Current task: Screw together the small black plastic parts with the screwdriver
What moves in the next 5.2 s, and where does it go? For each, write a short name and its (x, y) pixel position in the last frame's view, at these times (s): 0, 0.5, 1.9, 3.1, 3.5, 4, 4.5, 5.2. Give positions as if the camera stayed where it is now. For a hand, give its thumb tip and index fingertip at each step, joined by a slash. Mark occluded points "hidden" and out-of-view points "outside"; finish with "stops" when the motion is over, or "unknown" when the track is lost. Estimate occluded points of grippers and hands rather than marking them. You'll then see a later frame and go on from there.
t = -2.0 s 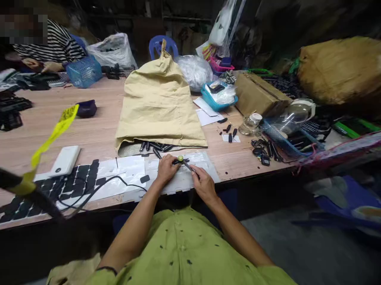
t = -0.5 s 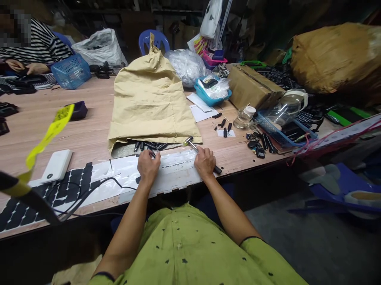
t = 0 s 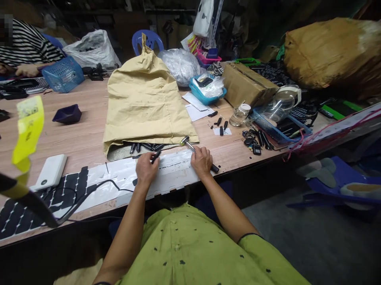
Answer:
small hammer with black handle: (199, 154) (200, 156) (200, 157) (198, 157) (198, 157) (193, 166) (187, 165) (197, 157)
small black plastic part: (155, 156) (174, 158) (175, 157) hidden hidden hidden hidden hidden
small black plastic part: hidden hidden hidden (158, 147) (174, 158) stops
left hand: (157, 158)/(156, 156) (174, 160)/(174, 158) (173, 156)/(175, 158) (158, 149)/(159, 146) (173, 160)/(174, 157) stops
right hand: (195, 153)/(193, 147) (197, 155)/(193, 148) (196, 155)/(192, 149) (194, 155)/(191, 149) (194, 155)/(192, 148) (194, 168)/(187, 162) (190, 168)/(183, 161) (193, 156)/(190, 149)

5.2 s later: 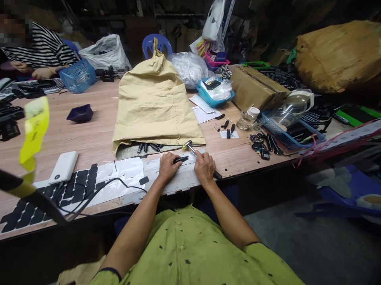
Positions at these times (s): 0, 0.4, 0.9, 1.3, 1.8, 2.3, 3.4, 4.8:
small hammer with black handle: (202, 159) (201, 161) (201, 160) (200, 161) (201, 160) (197, 166) (203, 159) (202, 158)
small black plastic part: (181, 159) (187, 198) hidden hidden hidden hidden hidden hidden
small black plastic part: hidden hidden (154, 147) (152, 148) (179, 161) (179, 161) (180, 160) hidden
left hand: (180, 161)/(181, 159) (184, 199)/(187, 195) (164, 155)/(162, 156) (155, 151)/(154, 155) (175, 164)/(176, 162) (176, 164)/(178, 161) (176, 164)/(178, 161) (161, 145)/(159, 146)
right hand: (198, 158)/(195, 151) (196, 159)/(193, 152) (196, 159)/(194, 152) (195, 158)/(193, 151) (198, 158)/(194, 150) (198, 168)/(193, 160) (200, 158)/(196, 152) (198, 156)/(196, 150)

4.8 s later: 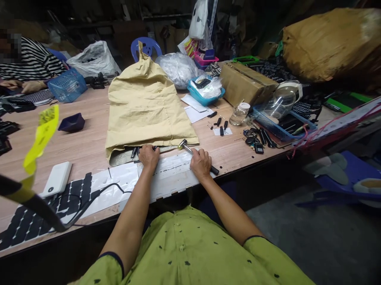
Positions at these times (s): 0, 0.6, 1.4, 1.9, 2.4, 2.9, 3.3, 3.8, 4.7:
small hammer with black handle: (199, 158) (200, 159) (187, 170) (201, 159) (200, 158) (200, 158) (199, 158) (200, 158) (189, 168)
small black plastic part: (154, 148) (175, 163) (176, 162) (176, 162) (183, 182) hidden hidden hidden hidden
small black plastic part: (134, 153) (134, 153) (134, 153) (134, 153) (134, 153) (134, 153) (136, 152) (175, 162) (175, 162)
left hand: (156, 148)/(155, 149) (171, 166)/(172, 163) (172, 165)/(173, 163) (171, 164)/(173, 163) (176, 181)/(179, 181) (157, 160)/(156, 158) (143, 155)/(141, 156) (173, 164)/(174, 161) (174, 164)/(174, 161)
right hand: (194, 155)/(192, 150) (195, 157)/(192, 149) (189, 172)/(182, 165) (197, 156)/(192, 150) (195, 156)/(191, 150) (195, 156)/(192, 149) (193, 156)/(191, 150) (195, 156)/(191, 149) (191, 171)/(184, 163)

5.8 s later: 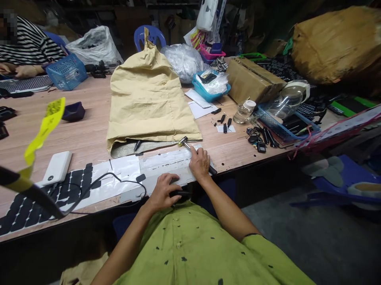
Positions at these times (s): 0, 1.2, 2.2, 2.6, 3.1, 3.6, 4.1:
small hammer with black handle: (198, 157) (198, 156) (190, 164) (186, 165) (203, 154) (202, 154) (200, 153)
small black plastic part: (137, 146) (171, 156) (171, 156) (172, 157) (173, 157) (173, 154) (184, 177)
left hand: (178, 194)/(182, 190) (172, 158)/(171, 156) (174, 158)/(174, 155) (175, 158)/(174, 156) (174, 159)/(175, 156) (170, 154)/(173, 159) (179, 176)/(180, 177)
right hand: (194, 155)/(190, 147) (194, 155)/(190, 147) (190, 165)/(185, 158) (187, 167)/(181, 160) (199, 150)/(194, 145) (197, 151)/(194, 145) (196, 150)/(194, 144)

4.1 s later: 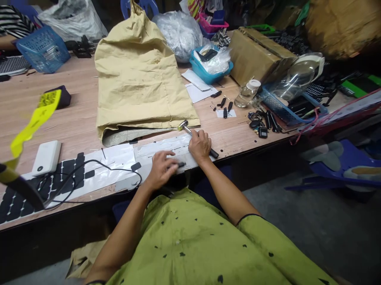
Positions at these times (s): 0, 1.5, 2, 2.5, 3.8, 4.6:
small hammer with black handle: (198, 140) (196, 145) (203, 142) (203, 143) (201, 145) (226, 139)
large pale yellow sack: (142, 80) (142, 80) (142, 80) (142, 80) (139, 85) (157, 86)
right hand: (194, 138)/(191, 131) (189, 141)/(186, 135) (197, 140)/(194, 134) (199, 140)/(195, 135) (194, 141)/(190, 137) (223, 136)/(219, 132)

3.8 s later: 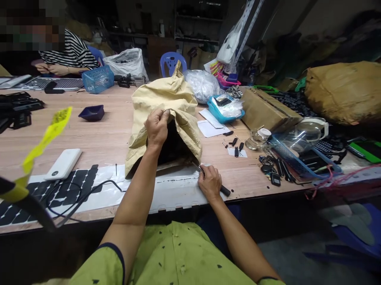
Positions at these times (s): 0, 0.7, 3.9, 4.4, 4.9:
small hammer with black handle: (210, 178) (236, 176) (238, 179) (237, 176) (237, 176)
large pale yellow sack: (166, 115) (181, 120) stops
left hand: (168, 109)/(166, 119) (183, 174)/(186, 171) (183, 168)/(180, 172) (183, 170)/(180, 173) (171, 190)/(175, 188)
right hand: (203, 172)/(199, 167) (232, 172)/(228, 168) (235, 184)/(237, 177) (226, 198)/(223, 190) (216, 219)/(212, 208)

